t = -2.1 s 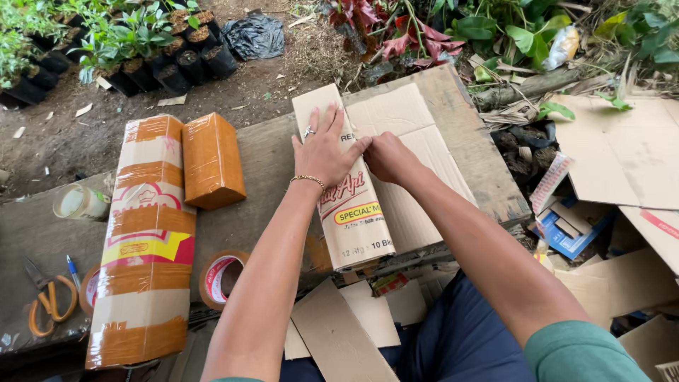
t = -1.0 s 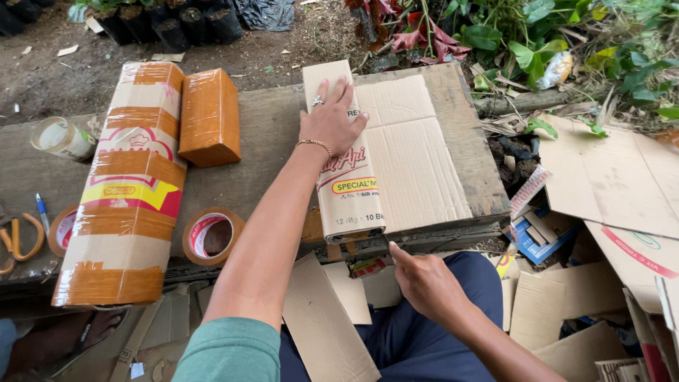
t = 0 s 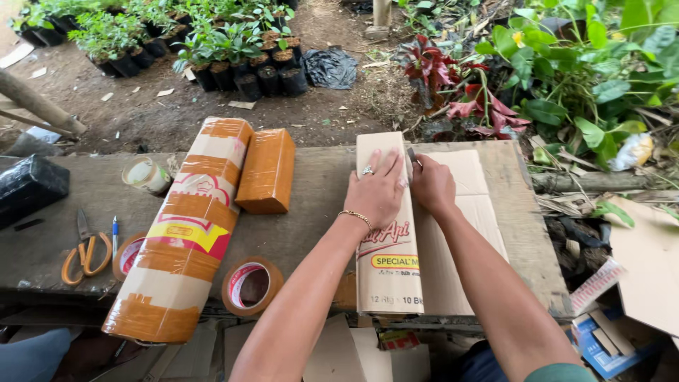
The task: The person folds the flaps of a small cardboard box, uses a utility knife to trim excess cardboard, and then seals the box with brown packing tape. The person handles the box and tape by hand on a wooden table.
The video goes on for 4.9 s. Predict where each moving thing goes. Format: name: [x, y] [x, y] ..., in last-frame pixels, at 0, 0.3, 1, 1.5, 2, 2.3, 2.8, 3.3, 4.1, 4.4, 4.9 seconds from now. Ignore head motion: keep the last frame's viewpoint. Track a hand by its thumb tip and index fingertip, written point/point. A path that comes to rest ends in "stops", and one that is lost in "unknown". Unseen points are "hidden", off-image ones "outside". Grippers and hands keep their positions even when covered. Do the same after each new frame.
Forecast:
flat metal utility knife blade: [413, 158] [420, 187] [440, 269] [458, 345] [518, 221] [510, 231] stops
left hand: [401, 183]/[400, 157] [403, 183]/[401, 157] [404, 180]/[402, 153] [411, 183]/[397, 148] [409, 184]/[351, 152] [411, 186]/[352, 154] [379, 213]/[366, 193] [353, 216]/[366, 206] [366, 230]/[379, 221] [377, 235]/[379, 215] [399, 241]/[379, 217]
right hand: [415, 161]/[415, 155] [411, 166]/[407, 159] [426, 262]/[419, 250] [472, 367]/[469, 332] [521, 224]/[531, 220] [451, 199]/[438, 213] [411, 210]/[420, 232] [405, 213]/[415, 232] [425, 224]/[407, 234] [430, 214]/[444, 214] [437, 213]/[444, 219]

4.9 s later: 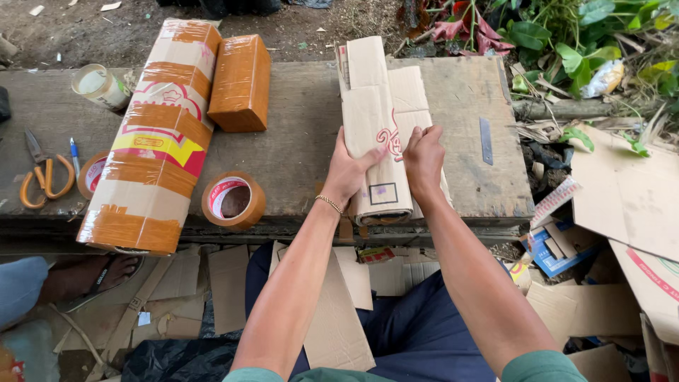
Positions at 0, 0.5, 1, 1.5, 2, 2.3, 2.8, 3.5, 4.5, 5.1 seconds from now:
printed cardboard box with wrap-around flap: [375, 134] [377, 137] [379, 132] [381, 137] [386, 134] [381, 133] [369, 140] [374, 147] stops
flat metal utility knife blade: [486, 141] [486, 141] [486, 141] [486, 141] [486, 141] [486, 141] [486, 141] [486, 141] [483, 140] [469, 143]
left hand: [382, 151]/[361, 131] [382, 150]/[368, 125] [385, 150]/[370, 124] [385, 152]/[373, 123] [390, 152]/[377, 127] [338, 154]/[352, 131] [357, 154]/[346, 134] [391, 91]/[353, 57] [382, 88]/[352, 61] [385, 89]/[355, 62]
right hand: [418, 129]/[424, 137] [412, 141]/[421, 139] [382, 243]/[410, 152] [387, 236]/[408, 154] [417, 154]/[418, 134] [400, 153]/[405, 127] [386, 168]/[392, 131] [388, 173]/[393, 131] [477, 145]/[489, 140] [476, 158]/[495, 151]

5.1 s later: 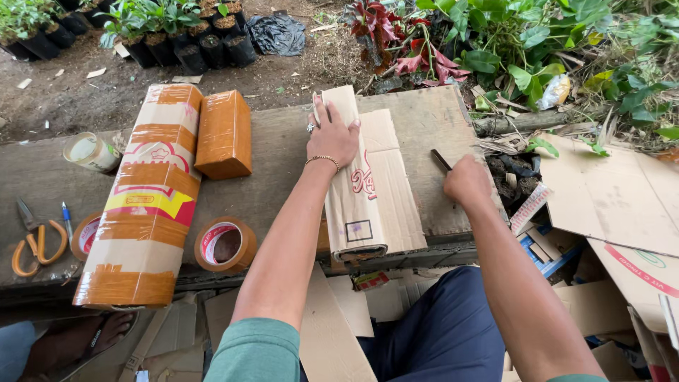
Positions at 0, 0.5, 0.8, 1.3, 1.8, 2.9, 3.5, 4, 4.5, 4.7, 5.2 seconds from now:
flat metal utility knife blade: [441, 162] [385, 129] [361, 114] hidden hidden [385, 138] hidden hidden [452, 165] [441, 158] [440, 169]
right hand: [451, 175]/[468, 167] [383, 142]/[391, 128] [364, 128]/[363, 116] [359, 125]/[357, 118] [374, 171]/[371, 170] [390, 152]/[389, 138] [361, 124]/[359, 120] [384, 211]/[379, 205] [458, 177]/[466, 177] [447, 166]/[469, 150] [363, 158]/[369, 168]

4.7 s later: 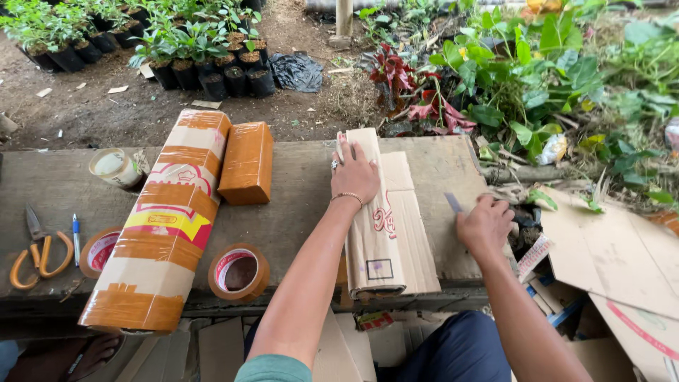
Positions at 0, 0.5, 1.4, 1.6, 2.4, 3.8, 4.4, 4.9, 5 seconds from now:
printed cardboard box with wrap-around flap: [370, 214] [373, 218] [374, 212] [376, 210] [401, 206] [381, 212] [387, 206] stops
left hand: [374, 166]/[352, 144] [372, 164]/[351, 137] [348, 208]/[361, 214] [353, 209]/[368, 225] [400, 221]/[382, 204] [375, 179]/[352, 173] [372, 168]/[351, 147] [374, 168]/[357, 147] [374, 169]/[357, 148]
right hand: [459, 213]/[479, 200] [386, 200]/[388, 208] [394, 198]/[391, 224] [402, 199]/[398, 227] [444, 206]/[450, 212] [394, 209]/[402, 188] [397, 166]/[421, 141] [392, 164]/[402, 143] [390, 158]/[403, 132]

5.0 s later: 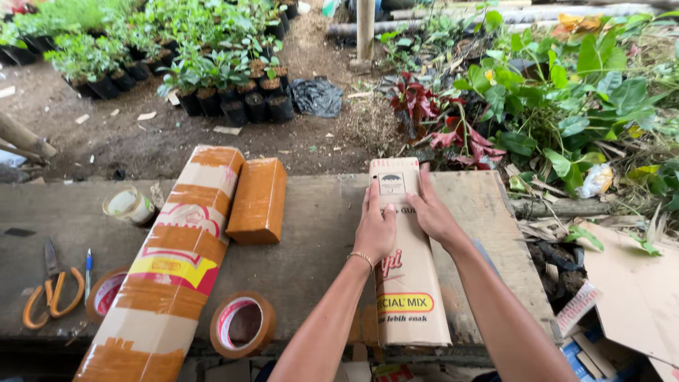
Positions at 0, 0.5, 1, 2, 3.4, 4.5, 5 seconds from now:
printed cardboard box with wrap-around flap: [405, 250] [405, 252] [408, 246] [394, 262] [389, 274] [374, 290] [375, 263]
left hand: [389, 206]/[371, 182] [390, 207]/[370, 182] [382, 210]/[372, 204] [382, 267]/[370, 237] [401, 313]/[352, 270] [376, 304]/[384, 253] [388, 298]/[384, 226]
right hand: [407, 195]/[422, 165] [406, 193]/[412, 171] [427, 228]/[414, 241] [425, 247]/[409, 258] [422, 315]/[414, 245] [446, 320]/[415, 262] [423, 297]/[401, 228]

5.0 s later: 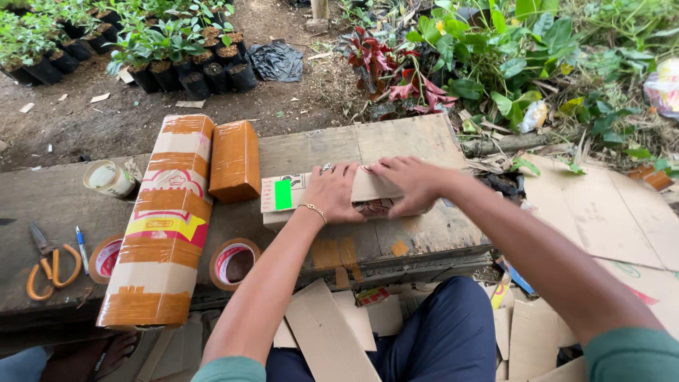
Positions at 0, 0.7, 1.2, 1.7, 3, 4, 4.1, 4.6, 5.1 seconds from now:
left hand: [364, 222]/[355, 163] [365, 234]/[350, 171] [359, 234]/[362, 187] [356, 235]/[362, 193] [446, 294]/[453, 272] [367, 229]/[354, 189] [365, 230]/[357, 192] [349, 221]/[359, 198] [363, 230]/[336, 176]
right hand: [392, 216]/[369, 163] [391, 228]/[381, 173] [392, 227]/[393, 180] [384, 183]/[400, 185] [371, 226]/[365, 190] [427, 146]/[400, 151] [456, 122]/[425, 131] [363, 176]/[361, 168] [359, 194]/[358, 183]

